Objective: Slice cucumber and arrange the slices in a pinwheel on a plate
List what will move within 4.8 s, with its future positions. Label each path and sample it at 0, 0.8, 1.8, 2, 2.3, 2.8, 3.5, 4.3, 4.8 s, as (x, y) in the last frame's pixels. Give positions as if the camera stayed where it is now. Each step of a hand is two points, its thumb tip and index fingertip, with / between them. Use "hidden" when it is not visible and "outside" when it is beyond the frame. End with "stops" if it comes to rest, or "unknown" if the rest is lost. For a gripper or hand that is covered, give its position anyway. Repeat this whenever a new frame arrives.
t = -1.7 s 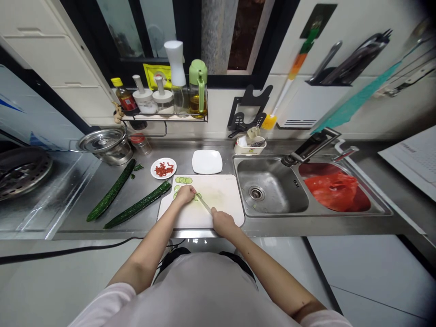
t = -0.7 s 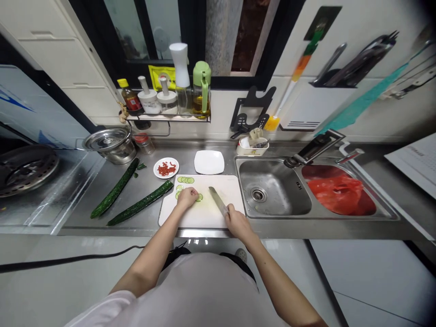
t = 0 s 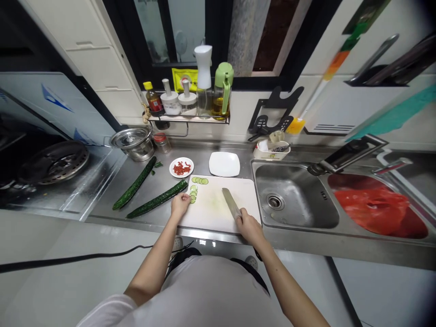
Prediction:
kitchen knife: (233, 207) (233, 207) (233, 206) (234, 206) (234, 206) (232, 207) (226, 212) stops
cucumber slice: (205, 181) (205, 181) (205, 181) (206, 181) (207, 181) (214, 194) (213, 201) stops
left hand: (190, 198)/(190, 199) (188, 200)/(188, 198) (206, 180)/(203, 172) (205, 181)/(205, 179) (204, 181)/(206, 178) (210, 193)/(212, 191) (209, 200)/(210, 198) stops
right hand: (240, 216)/(240, 214) (240, 217)/(240, 216) (240, 218)/(240, 218) (241, 219)/(241, 218) (241, 218)/(241, 217) (240, 218)/(239, 216) (234, 221)/(234, 221) (237, 222)/(232, 219) (236, 227)/(231, 220)

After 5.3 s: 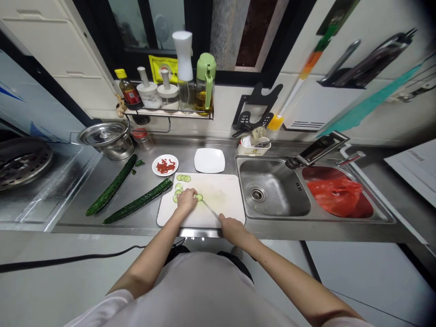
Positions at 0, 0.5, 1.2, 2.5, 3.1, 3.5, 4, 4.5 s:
cucumber slice: (200, 197) (199, 197) (201, 197) (203, 199) (194, 202) (177, 199) (177, 201) (175, 203)
left hand: (194, 198)/(196, 195) (195, 198)/(196, 195) (197, 197)/(197, 195) (198, 197)/(202, 196) (188, 203)/(191, 201) (172, 201)/(175, 197) (172, 202)/(174, 200) (175, 204)/(174, 202)
right hand: (227, 226)/(221, 221) (222, 220)/(217, 216) (227, 225)/(221, 220) (225, 223)/(220, 220) (224, 216)/(223, 216) stops

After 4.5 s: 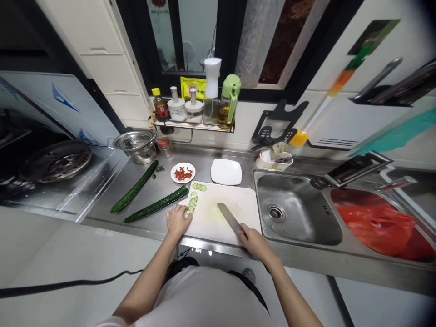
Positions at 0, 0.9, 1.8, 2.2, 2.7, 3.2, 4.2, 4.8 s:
kitchen knife: (232, 223) (238, 213) (236, 212) (229, 216) (223, 216) (222, 215) (223, 216) (224, 219)
cucumber slice: (203, 188) (203, 189) (210, 194) (212, 202) stops
left hand: (190, 212)/(188, 211) (202, 192)/(201, 187) (206, 193)/(207, 191) (207, 200)/(210, 199) stops
right hand: (241, 231)/(240, 233) (244, 225)/(244, 220) (243, 223)/(242, 221) (237, 228)/(235, 226) (231, 228)/(229, 225) (232, 229)/(227, 224) (233, 231)/(228, 226) (236, 234)/(231, 230)

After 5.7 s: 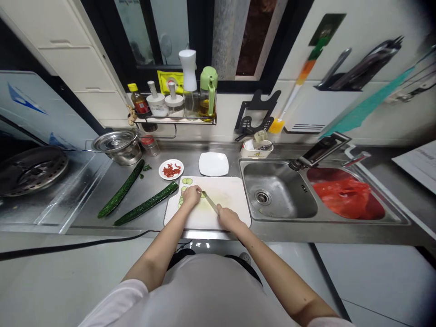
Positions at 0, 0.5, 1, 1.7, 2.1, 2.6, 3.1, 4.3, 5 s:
kitchen knife: (213, 205) (216, 210) (217, 210) (215, 208) (216, 208) (220, 212) (224, 201) (221, 201) (221, 202)
cucumber slice: (203, 193) (204, 194) (204, 196) (204, 197) (205, 197) (205, 197) (204, 196) hidden (182, 205)
right hand: (223, 215)/(218, 212) (227, 222)/(222, 218) (227, 221)/(223, 218) (225, 218)/(221, 215) (225, 218)/(221, 215) (231, 223)/(228, 221) (230, 211)/(230, 207) (226, 211)/(227, 209) (227, 211)/(227, 210)

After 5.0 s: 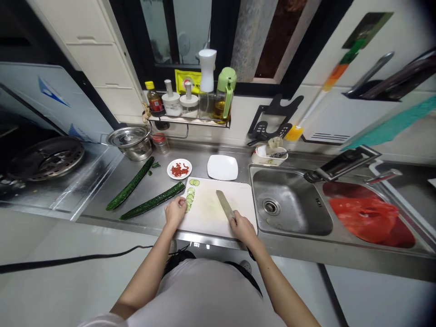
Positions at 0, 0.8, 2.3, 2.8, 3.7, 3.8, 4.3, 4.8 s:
kitchen knife: (227, 208) (227, 208) (220, 211) stops
cucumber slice: (196, 183) (197, 182) (209, 198) stops
left hand: (185, 203)/(185, 200) (195, 184)/(195, 181) (205, 195)/(207, 194) stops
right hand: (233, 218)/(233, 217) (233, 219)/(233, 218) (228, 222)/(226, 220) (227, 223)/(223, 219) (230, 231)/(226, 226) (229, 229)/(225, 224) (227, 223)/(222, 218) (229, 226)/(224, 222)

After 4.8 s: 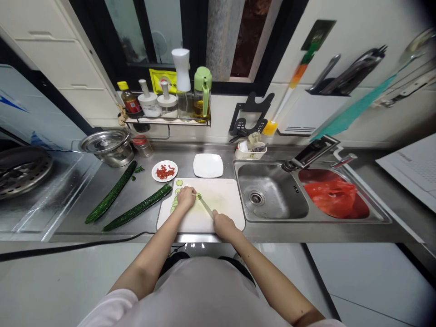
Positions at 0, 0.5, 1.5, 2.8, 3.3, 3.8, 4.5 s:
kitchen knife: (208, 208) (208, 207) (211, 213) (213, 207) (213, 207) (213, 206) (217, 206)
cucumber slice: (198, 196) (199, 197) (200, 198) hidden (174, 213) (173, 214) hidden
right hand: (218, 221)/(213, 217) (217, 220)/(212, 216) (221, 225)/(217, 222) (219, 216)/(219, 216) (219, 217)/(220, 217) (220, 217)/(221, 217) (223, 217)/(223, 216)

